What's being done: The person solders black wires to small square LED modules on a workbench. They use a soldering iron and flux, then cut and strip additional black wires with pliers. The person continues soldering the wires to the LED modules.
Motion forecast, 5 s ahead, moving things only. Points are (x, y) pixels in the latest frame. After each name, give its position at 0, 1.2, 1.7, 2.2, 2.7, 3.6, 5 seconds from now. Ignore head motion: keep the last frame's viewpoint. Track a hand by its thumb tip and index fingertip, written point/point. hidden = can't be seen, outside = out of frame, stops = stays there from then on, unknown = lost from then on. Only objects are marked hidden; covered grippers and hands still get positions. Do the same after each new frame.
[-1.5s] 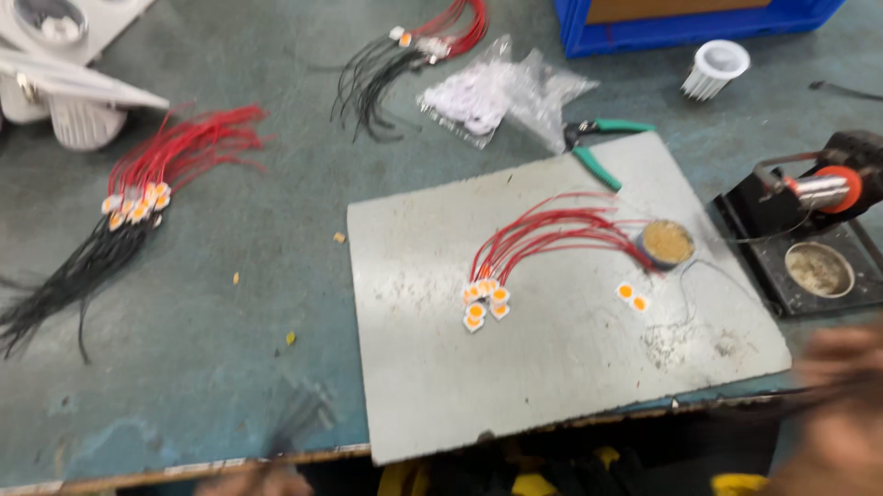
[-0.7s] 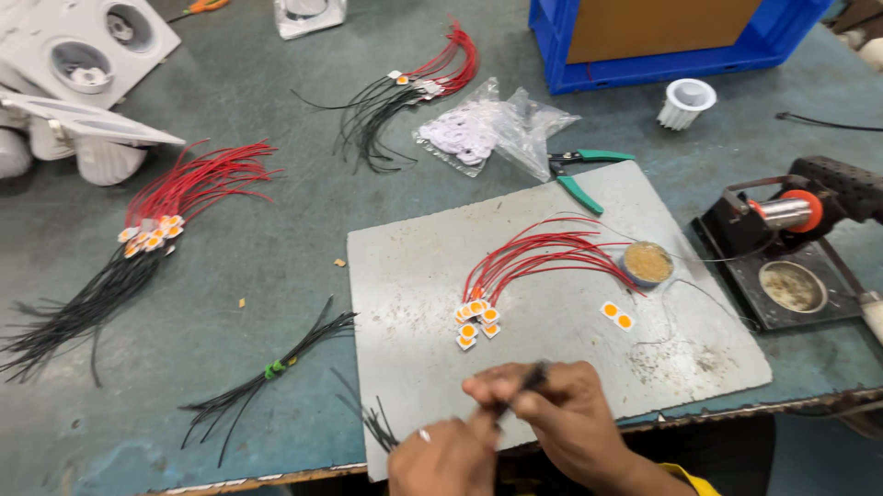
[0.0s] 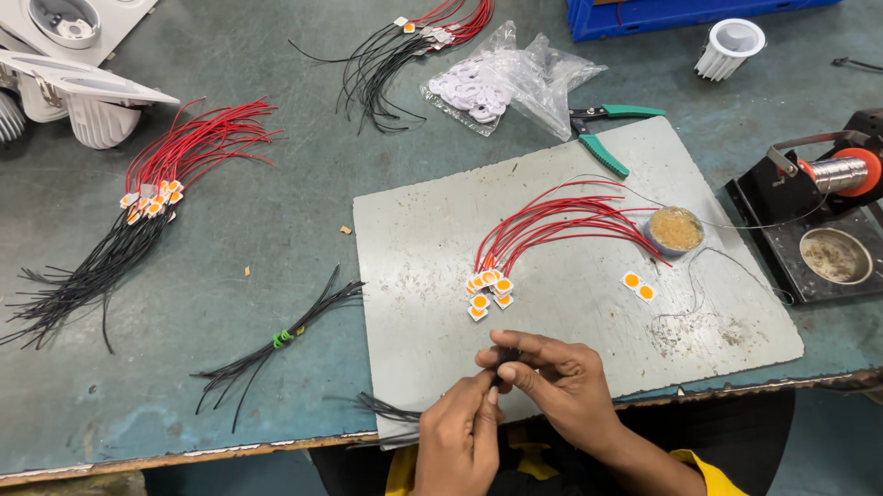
loose bunch of black wires: (462, 400) (472, 400) (473, 401) (472, 399) (471, 398) (472, 409) (480, 411)
left hand: (491, 391)/(497, 373) (496, 392)/(499, 353) (498, 392)/(499, 354) (495, 389)/(497, 354) (495, 383)/(504, 370) (500, 390)/(504, 399) (521, 388)/(526, 380)
right hand: (505, 369)/(493, 332) (503, 384)/(502, 307) (506, 388)/(510, 311) (513, 369)/(519, 306) (517, 353)/(507, 322) (505, 386)/(500, 305) (522, 381)/(510, 329)

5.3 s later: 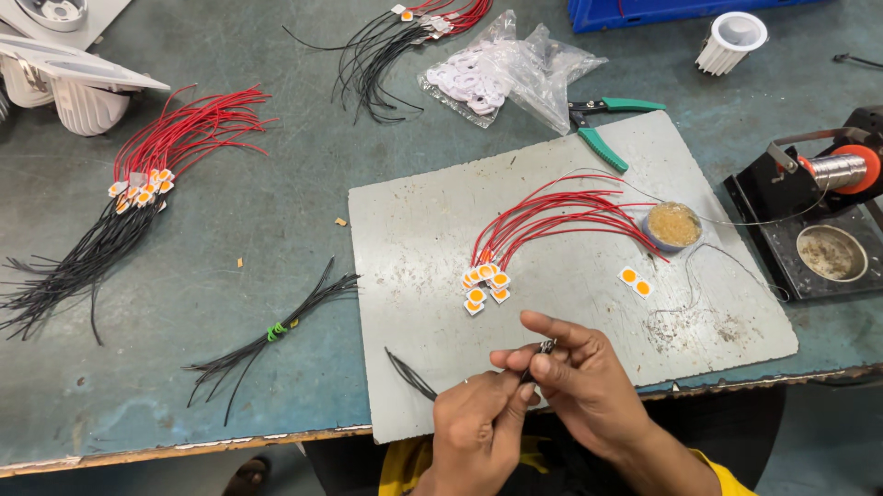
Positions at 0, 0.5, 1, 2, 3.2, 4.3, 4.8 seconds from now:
loose bunch of black wires: (476, 400) (478, 385) (451, 364) (447, 402) (431, 414) (430, 422) (430, 425)
green-handled pliers: (595, 121) (595, 121) (595, 121) (595, 121) (693, 41) (558, 438) (560, 439)
left hand: (526, 385)/(525, 377) (537, 377)/(538, 361) (521, 349)/(523, 342) (496, 380)/(500, 375) (486, 385)/(490, 392) (496, 416)/(503, 409) (504, 417)/(509, 410)
right hand: (540, 365)/(520, 323) (559, 349)/(548, 337) (516, 293)/(487, 269) (500, 373)/(483, 368) (684, 79)/(666, 10) outside/(533, 417) outside/(536, 416)

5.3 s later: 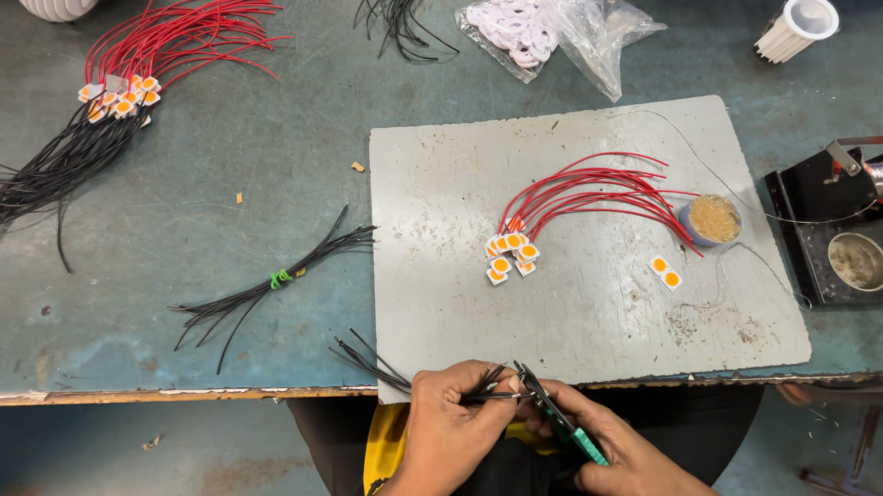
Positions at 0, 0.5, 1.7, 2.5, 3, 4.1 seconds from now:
green-handled pliers: (555, 413) (563, 398) (553, 406) (550, 408) (551, 388) (553, 398)
left hand: (513, 389)/(515, 383) (511, 388)/(512, 380) (515, 379)/(513, 378) (514, 380)/(512, 380) (489, 361)/(482, 327) (508, 359)/(505, 337)
right hand: (589, 477)/(531, 383) (575, 458)/(532, 391) (588, 470)/(525, 390) (585, 470)/(530, 398) (583, 450)/(534, 375) (585, 459)/(524, 381)

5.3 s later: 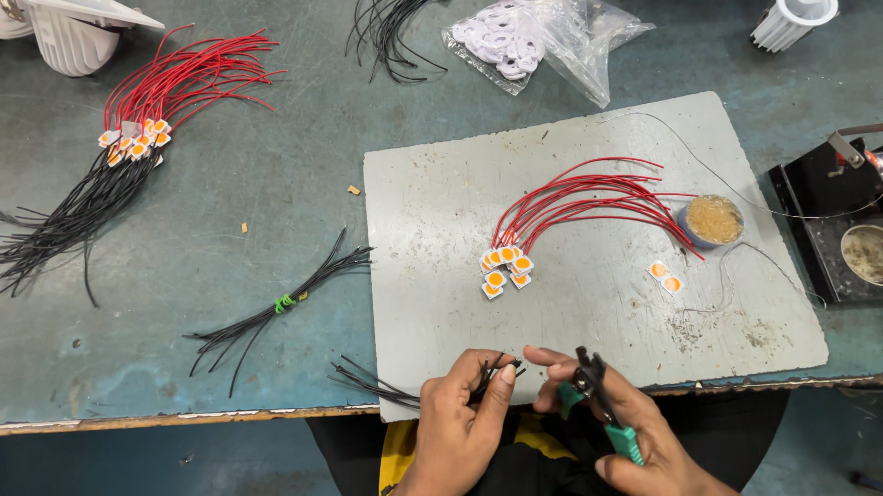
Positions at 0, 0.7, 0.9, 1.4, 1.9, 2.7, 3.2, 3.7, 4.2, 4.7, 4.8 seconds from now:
green-handled pliers: (596, 400) (618, 388) (568, 413) (570, 403) (572, 405) (571, 404) (565, 405) (567, 410) (572, 402) (591, 380) (591, 377)
left hand: (508, 369)/(507, 366) (504, 367)/(498, 362) (507, 369)/(505, 359) (515, 374)/(513, 368) (519, 379)/(519, 378) (518, 374)/(519, 376) (517, 374)/(516, 377) (519, 382)/(518, 383) (513, 380)/(513, 378) (506, 365)/(508, 368) (505, 363)/(506, 368)
right hand: (620, 476)/(553, 376) (635, 473)/(571, 369) (613, 479)/(543, 409) (610, 461)/(540, 387) (611, 464)/(539, 386) (608, 468)/(537, 379) (597, 463)/(529, 388) (608, 465)/(530, 392) (613, 461)/(540, 389) (638, 450)/(557, 366) (634, 443)/(559, 366)

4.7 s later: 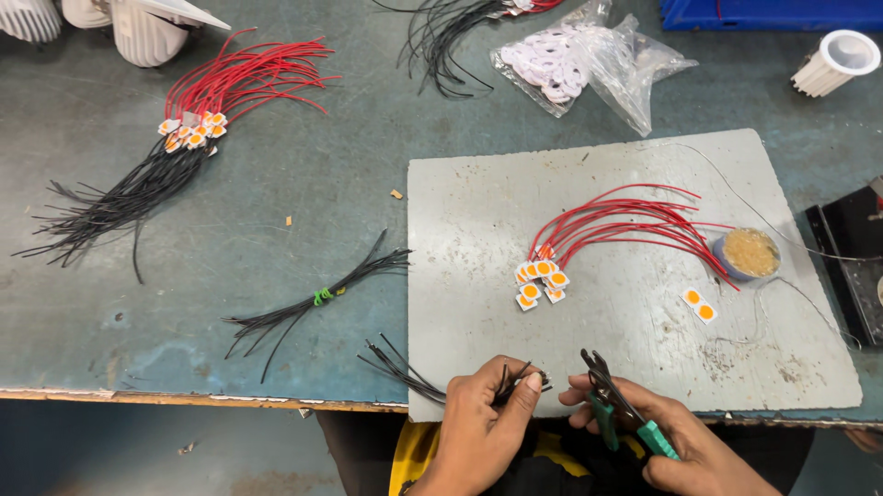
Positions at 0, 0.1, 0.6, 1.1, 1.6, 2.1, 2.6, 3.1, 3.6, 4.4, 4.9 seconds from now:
loose bunch of black wires: (455, 400) (455, 397) (454, 400) (445, 401) (459, 406) (483, 398) (611, 349) (623, 344) (577, 379) (580, 412) (577, 414)
green-handled pliers: (615, 402) (616, 399) (607, 372) (532, 252) (478, 222) (475, 208) stops
left hand: (535, 379)/(534, 382) (533, 376)/(532, 382) (516, 376)/(531, 376) (515, 385)/(522, 384) (522, 382)/(527, 386) (533, 371)/(541, 386) (658, 332)/(647, 338) (662, 336)/(653, 306) (618, 361)/(616, 357) (611, 409)/(619, 429) (614, 407)/(624, 405)
right hand: (662, 477)/(580, 386) (658, 469)/(582, 385) (641, 447)/(570, 357) (557, 296)/(509, 240) (481, 248)/(456, 192) (578, 304)/(566, 299) (675, 312)/(640, 300) (680, 308)/(651, 299) (640, 342)/(607, 333) (621, 392)/(602, 369) (617, 395)/(608, 365)

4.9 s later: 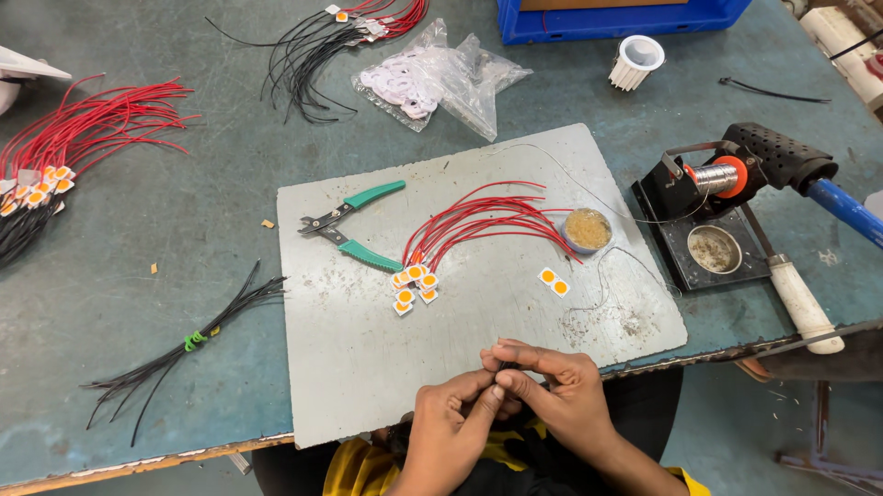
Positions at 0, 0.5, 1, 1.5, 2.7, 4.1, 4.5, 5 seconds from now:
loose bunch of black wires: (472, 402) (477, 402) (480, 392) (486, 408) (472, 407) (499, 422) stops
round blue flux tin: (586, 231) (586, 231) (586, 231) (586, 231) (619, 247) (569, 380) (568, 385) (582, 371)
left hand: (501, 388)/(512, 385) (502, 385)/(502, 382) (503, 378)/(508, 376) (513, 392)/(513, 402) (489, 399)/(492, 410) (527, 410)/(510, 432) (530, 407)/(507, 430) (524, 409)/(502, 430)
right hand: (505, 377)/(496, 351) (505, 374)/(496, 348) (507, 367)/(501, 349) (515, 376)/(504, 353) (611, 270)/(672, 198) (559, 408)/(641, 370) (558, 413)/(639, 374) (572, 403)/(659, 357)

